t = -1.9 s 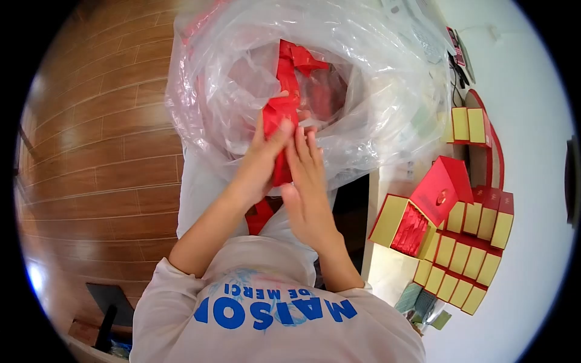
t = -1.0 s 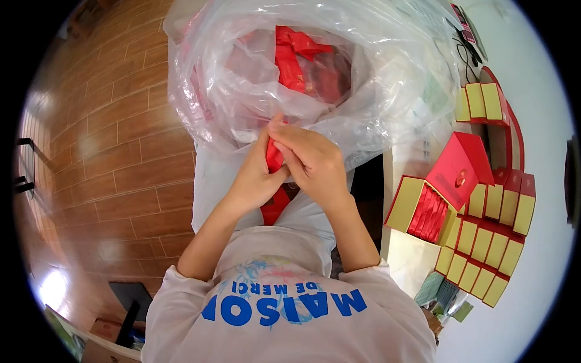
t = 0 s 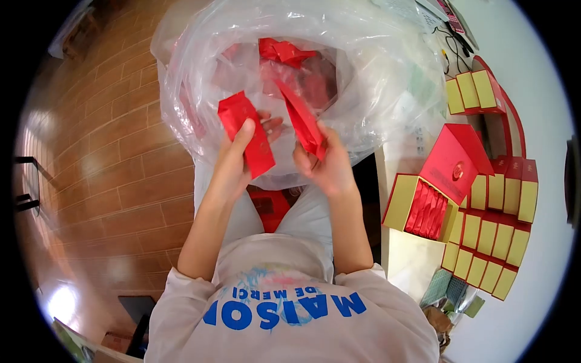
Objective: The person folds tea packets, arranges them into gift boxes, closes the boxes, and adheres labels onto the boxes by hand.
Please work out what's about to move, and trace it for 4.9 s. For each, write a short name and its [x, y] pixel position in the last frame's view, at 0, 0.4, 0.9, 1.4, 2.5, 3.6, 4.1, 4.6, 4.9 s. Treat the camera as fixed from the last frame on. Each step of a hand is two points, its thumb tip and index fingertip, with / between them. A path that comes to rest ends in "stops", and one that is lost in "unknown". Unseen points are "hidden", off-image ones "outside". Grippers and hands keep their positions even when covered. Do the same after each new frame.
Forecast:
red tea packet: [247, 134] [227, 126] [222, 134] [237, 144] [230, 156] [257, 183] [256, 186] [264, 188] [266, 186]
red tea packet: [301, 118] [256, 147] [254, 155] [259, 160] [242, 161] hidden hidden hidden hidden
red tea packet: [292, 54] [292, 54] [292, 54] [292, 54] [304, 69] [273, 172] [277, 175] [283, 180] [284, 179]
left hand: [247, 118]/[264, 112] [250, 114]/[247, 116] [234, 123]/[239, 125] [265, 142]/[220, 113] [244, 152]/[241, 127] [279, 199]/[260, 139] [282, 198]/[263, 148] [288, 206]/[265, 146] [289, 205]/[266, 145]
right hand: [330, 120]/[309, 128] [294, 161]/[297, 160] [275, 176]/[280, 173] [276, 168]/[283, 161] [314, 60]/[319, 52] [297, 167]/[297, 161] [286, 177]/[299, 148] [303, 169]/[306, 163] [295, 176]/[303, 178]

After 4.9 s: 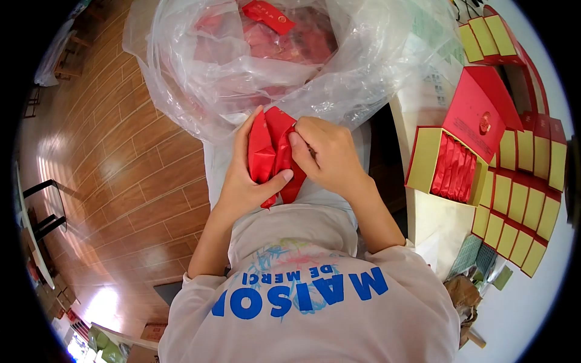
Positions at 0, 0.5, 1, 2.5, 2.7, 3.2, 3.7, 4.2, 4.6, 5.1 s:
red tea packet: [261, 154] [253, 157] [254, 158] [229, 207] [244, 212] [249, 186] [252, 176] [246, 175] [231, 171] [213, 165]
red tea packet: [281, 143] [276, 144] [279, 149] [240, 187] [248, 190] [269, 176] [275, 164] [263, 165] [235, 160] [207, 154]
left hand: [290, 172]/[256, 109] [277, 168]/[258, 120] [281, 169]/[261, 116] [245, 212]/[263, 176] [236, 223]/[277, 198] [267, 195]/[264, 140] [276, 186]/[261, 130] [269, 182]/[263, 137] [248, 176]/[268, 152] [226, 161]/[240, 136]
right hand: [291, 138]/[302, 139] [269, 166]/[272, 113] [293, 144]/[284, 123] [289, 203]/[278, 194] [281, 212]/[276, 204] [291, 165]/[297, 162] [276, 170]/[285, 145] [294, 145]/[293, 138] [255, 125]/[247, 102] [247, 19]/[254, 1]

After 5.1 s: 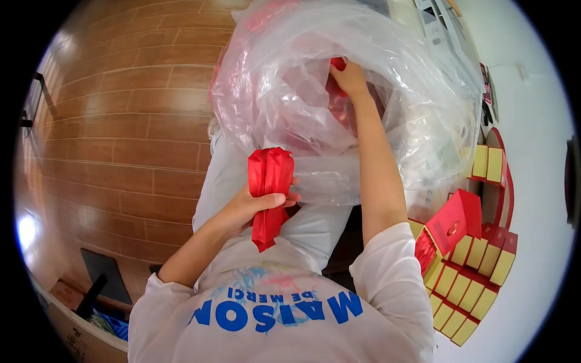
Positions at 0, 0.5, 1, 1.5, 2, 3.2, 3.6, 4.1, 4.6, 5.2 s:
red tea packet: [259, 189] [293, 167] [273, 180] [241, 197] [226, 194] [240, 211] [301, 203] [432, 269] [453, 274] [431, 271]
red tea packet: [278, 183] [309, 165] [284, 171] [252, 183] [233, 178] [248, 199] [312, 193] [437, 272] [455, 278] [432, 276]
red tea packet: [336, 74] [317, 171] [291, 171] [280, 165] [257, 159] [259, 183] [307, 177] [421, 257] [442, 273] [421, 273]
left hand: [285, 195]/[290, 174] [319, 162]/[319, 159] [299, 170]/[294, 151] [269, 198]/[212, 154] [254, 189]/[192, 156] [259, 194]/[251, 176] [333, 196]/[324, 169] [431, 284]/[459, 242] [454, 284]/[472, 260] [446, 265]/[445, 255]
right hand: [326, 66]/[339, 53] [313, 202]/[317, 183] [319, 219]/[328, 216] [297, 224]/[300, 218] [287, 221]/[289, 221] [316, 216]/[308, 221] [343, 217]/[347, 223] [447, 283]/[460, 265] [467, 279]/[473, 267] [451, 269]/[446, 261]

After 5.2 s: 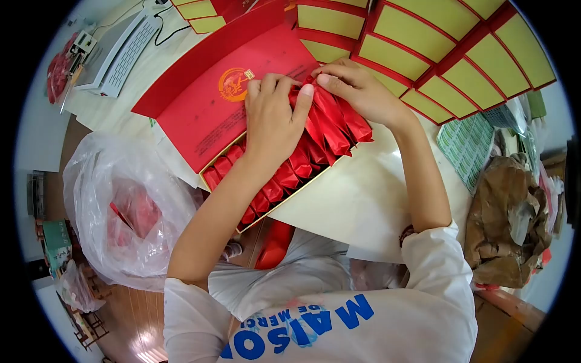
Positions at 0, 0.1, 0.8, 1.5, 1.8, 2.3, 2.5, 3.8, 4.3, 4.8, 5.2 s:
red tea packet: [316, 127] [320, 130] [325, 136] [323, 160] hidden hidden hidden hidden hidden hidden hidden
red tea packet: [332, 121] [335, 124] [345, 131] [331, 152] hidden hidden hidden hidden hidden hidden hidden
red tea packet: [354, 116] [358, 119] [366, 127] hidden hidden hidden hidden hidden hidden hidden hidden
red tea packet: hidden hidden hidden hidden hidden hidden hidden hidden [133, 240] [168, 270] [175, 274]
red tea packet: hidden hidden hidden hidden hidden hidden hidden hidden [135, 238] [163, 253] [177, 254]
large clear plastic bag: [132, 211] [132, 211] [132, 211] [132, 211] [132, 211] [132, 211] [132, 211] [126, 244] [134, 229] [135, 253] [135, 253]
left hand: [309, 90]/[295, 86] [312, 89]/[297, 90] [330, 106]/[305, 101] [318, 104]/[311, 86] [221, 166]/[225, 148] [139, 296]/[134, 305] [126, 275]/[115, 295] [118, 275]/[98, 274] [122, 256]/[108, 272] [179, 276]/[153, 253] [172, 272]/[162, 256]
right hand: [321, 77]/[316, 77] [322, 75]/[318, 78] [330, 80]/[325, 79] [323, 106]/[332, 79] [312, 116]/[324, 78] [130, 250]/[129, 241] [120, 217]/[122, 211] [113, 239]/[97, 226] [140, 243]/[121, 231] [166, 265]/[158, 247] [184, 267]/[180, 251]

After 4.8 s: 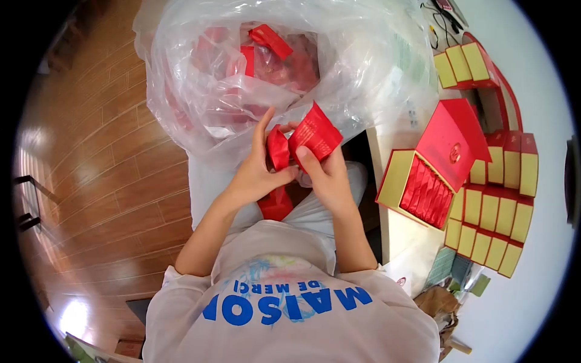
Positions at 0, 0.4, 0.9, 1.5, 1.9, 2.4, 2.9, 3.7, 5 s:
red tea packet: [278, 149] [260, 155] [280, 165] [299, 178] [286, 184] [290, 186] [287, 196] [252, 236] [285, 178]
red tea packet: [314, 136] [314, 151] [290, 167] hidden hidden hidden hidden hidden hidden
left hand: [298, 172]/[273, 110] [272, 153]/[260, 120] [305, 176]/[281, 137] [314, 199]/[302, 140] [291, 205]/[292, 150] [289, 206]/[289, 153] [296, 217]/[296, 161] [254, 263]/[285, 238] [282, 156]/[311, 157]
right hand: [299, 147]/[308, 121] [306, 169]/[319, 153] [298, 201]/[308, 164] [303, 187]/[310, 163] [316, 188]/[319, 176] [305, 186]/[314, 183] [311, 188]/[314, 182] [296, 247]/[292, 242] [339, 177]/[343, 157]

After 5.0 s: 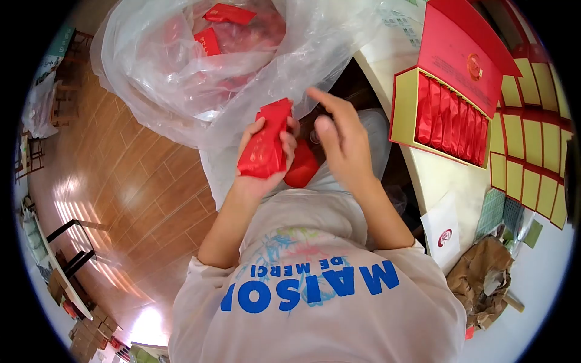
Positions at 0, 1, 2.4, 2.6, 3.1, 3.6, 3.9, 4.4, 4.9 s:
red tea packet: [266, 139] [464, 143] [513, 136] [509, 133] [503, 138] [497, 141] [486, 141] stops
left hand: [254, 117]/[289, 109] [496, 193]/[468, 101] [486, 142]/[482, 137] [485, 139]/[481, 137] [484, 123]/[483, 119] [486, 121]/[484, 117] [489, 110]/[489, 109] [491, 114]/[492, 114] [479, 148]/[478, 142]
right hand: [318, 121]/[317, 96] [450, 173]/[479, 146] [508, 129]/[525, 127] [503, 130]/[520, 126] [500, 128]/[511, 128] [493, 131]/[499, 125] [487, 115]/[501, 108] [497, 114]/[494, 105] [495, 143]/[497, 133]

